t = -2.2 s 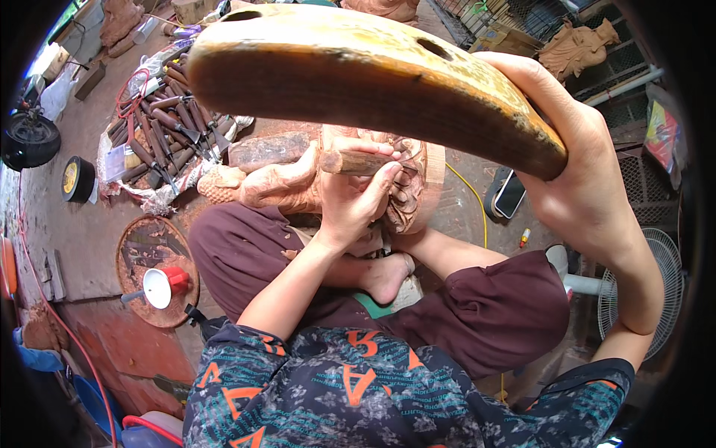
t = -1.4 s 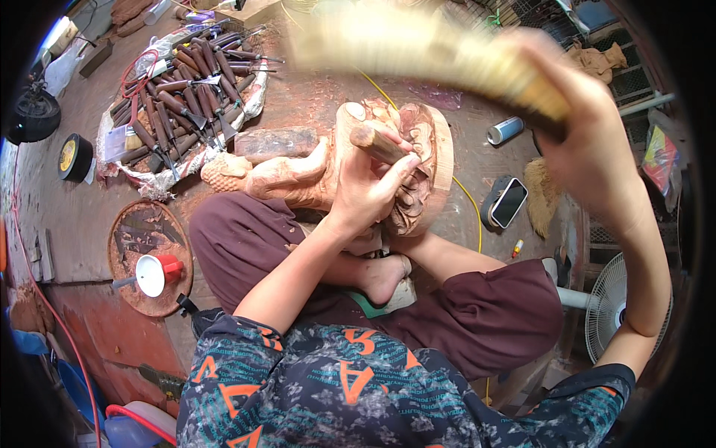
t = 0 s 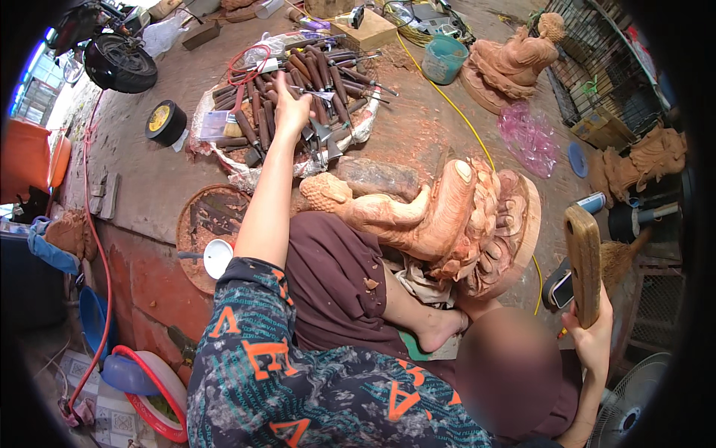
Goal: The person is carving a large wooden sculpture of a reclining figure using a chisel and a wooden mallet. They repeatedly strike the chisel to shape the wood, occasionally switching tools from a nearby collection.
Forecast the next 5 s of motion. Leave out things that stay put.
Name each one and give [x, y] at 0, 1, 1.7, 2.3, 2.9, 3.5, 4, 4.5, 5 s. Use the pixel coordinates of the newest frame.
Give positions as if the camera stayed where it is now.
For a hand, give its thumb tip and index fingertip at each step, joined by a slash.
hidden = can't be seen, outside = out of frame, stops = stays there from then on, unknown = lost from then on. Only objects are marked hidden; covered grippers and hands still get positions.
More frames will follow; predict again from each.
flat wooden mallet with holes: [584, 267] [610, 273] [628, 287] [610, 354] [595, 386] [583, 413] [567, 415] [560, 395] [563, 389]
thin gouge with dark handle: hidden hidden [542, 328] [521, 324] [519, 324] [517, 321] [518, 321] [516, 319] [516, 315]
left hand: [311, 97]/[287, 76] [320, 116]/[308, 114] [542, 373]/[555, 362] [525, 370]/[534, 355] [525, 373]/[527, 347] [524, 365]/[522, 344] [523, 369]/[522, 348] [524, 364]/[522, 344] [524, 359]/[525, 339]
right hand: [565, 321]/[579, 278] [576, 325]/[595, 289] [585, 322]/[600, 312] [590, 335]/[608, 309] [585, 342]/[613, 319] [593, 348]/[613, 351] [590, 355]/[606, 358] [596, 350]/[604, 359] [606, 349]/[611, 360]

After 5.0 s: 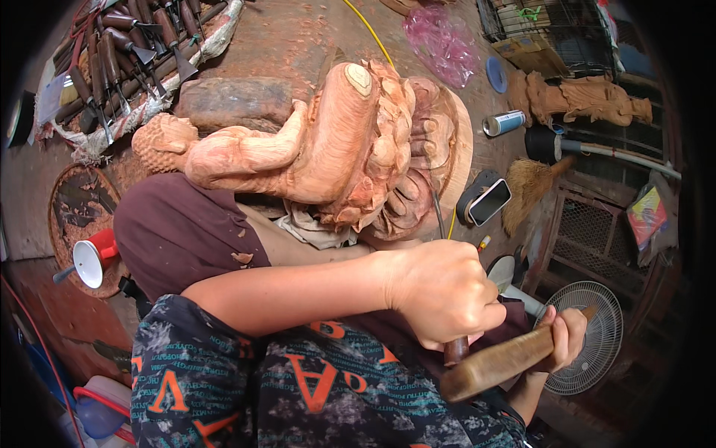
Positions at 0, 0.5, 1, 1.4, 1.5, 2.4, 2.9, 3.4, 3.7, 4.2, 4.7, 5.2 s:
flat wooden mallet with holes: [511, 356] [521, 361] [546, 374] [577, 369] [582, 362] [557, 344] [602, 362] [620, 338] [617, 325] [629, 297] [616, 278] [596, 261]
thin gouge with dark handle: [447, 280] [460, 276] [470, 271] [480, 261] [483, 263] [485, 249] [492, 250] [497, 234] [499, 223] [506, 205] [498, 193] [509, 248]
left hand: [464, 334]/[464, 315] [483, 325]/[482, 307] [500, 313]/[496, 294] [515, 302]/[507, 284] [521, 298]/[513, 280] [529, 282]/[520, 267] [532, 282]/[525, 260] [543, 255]/[530, 243] [551, 239]/[537, 225] [560, 215]/[546, 198] [555, 191]/[533, 187] [540, 276]/[534, 263]
right hand: [557, 314]/[566, 335] [565, 311]/[578, 328] [569, 310]/[588, 326] [572, 303]/[592, 303] [577, 304]/[601, 310] [566, 293]/[576, 291] [573, 293]/[599, 296] [579, 291]/[597, 279] [579, 284]/[596, 275] [579, 278]/[594, 268] [573, 275]/[592, 265] [546, 276]/[574, 253]

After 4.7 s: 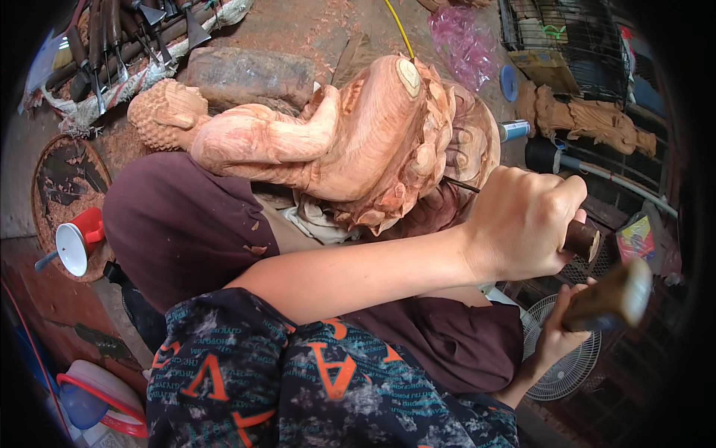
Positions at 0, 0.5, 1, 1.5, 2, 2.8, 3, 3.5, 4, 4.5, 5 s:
flat wooden mallet with holes: [606, 300] [591, 282] [558, 283] [539, 275] [527, 266] [532, 257] [537, 255] [532, 250] [533, 242] [527, 239] [544, 232]
thin gouge with dark handle: [524, 214] [528, 267] [507, 415] [495, 431] outside hidden hidden hidden hidden hidden hidden
long gouge with brown handle: hidden hidden hidden hidden hidden hidden [96, 14] [99, 22] [432, 113] [436, 147] [450, 167]
left hand: [574, 220]/[558, 215] [551, 296]/[549, 285] outside outside outside [149, 1]/[124, 4] [127, 16]/[106, 12] [121, 22]/[104, 21] [436, 95]/[449, 89] [452, 167]/[453, 131] [466, 190]/[473, 160]
right hand: [567, 291]/[586, 284] [543, 289]/[572, 272] [526, 297]/[543, 277] [516, 293]/[540, 272] [517, 293]/[535, 273] [513, 291]/[531, 270] [511, 292]/[529, 269] [512, 294]/[536, 262] [512, 294]/[536, 269] [507, 293]/[532, 265] [523, 289]/[550, 259]

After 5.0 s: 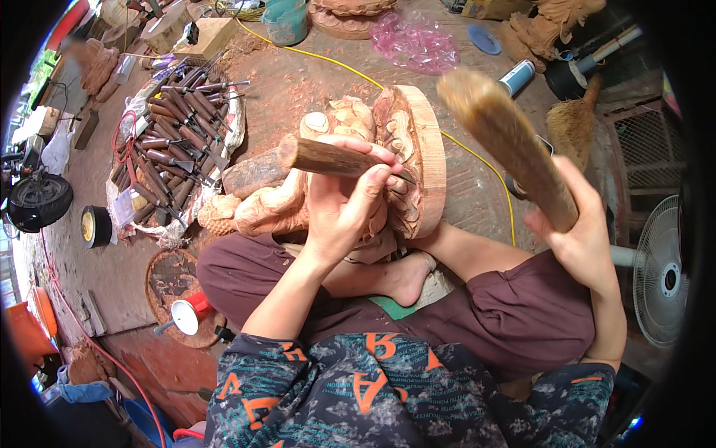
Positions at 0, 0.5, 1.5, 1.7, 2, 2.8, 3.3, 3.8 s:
flat wooden mallet with holes: [509, 146] [447, 91] [456, 135] [350, 56] [478, 146] [525, 140] stops
long gouge with brown handle: [347, 162] [353, 164] [365, 167] [367, 168] [375, 186] [199, 132] hidden hidden
left hand: [378, 167]/[364, 146] [386, 171]/[378, 151] [392, 182]/[386, 161] [393, 178]/[395, 163] [392, 180]/[388, 155] [207, 134]/[198, 127] [161, 167]/[162, 167] [152, 191]/[147, 192]
right hand: [533, 219]/[536, 167] [535, 62]/outside [542, 106]/[459, 37] [543, 108]/[468, 16] [554, 140]/[501, 81] [535, 220]/[529, 154] [536, 219]/[533, 154] [529, 219]/[525, 162]

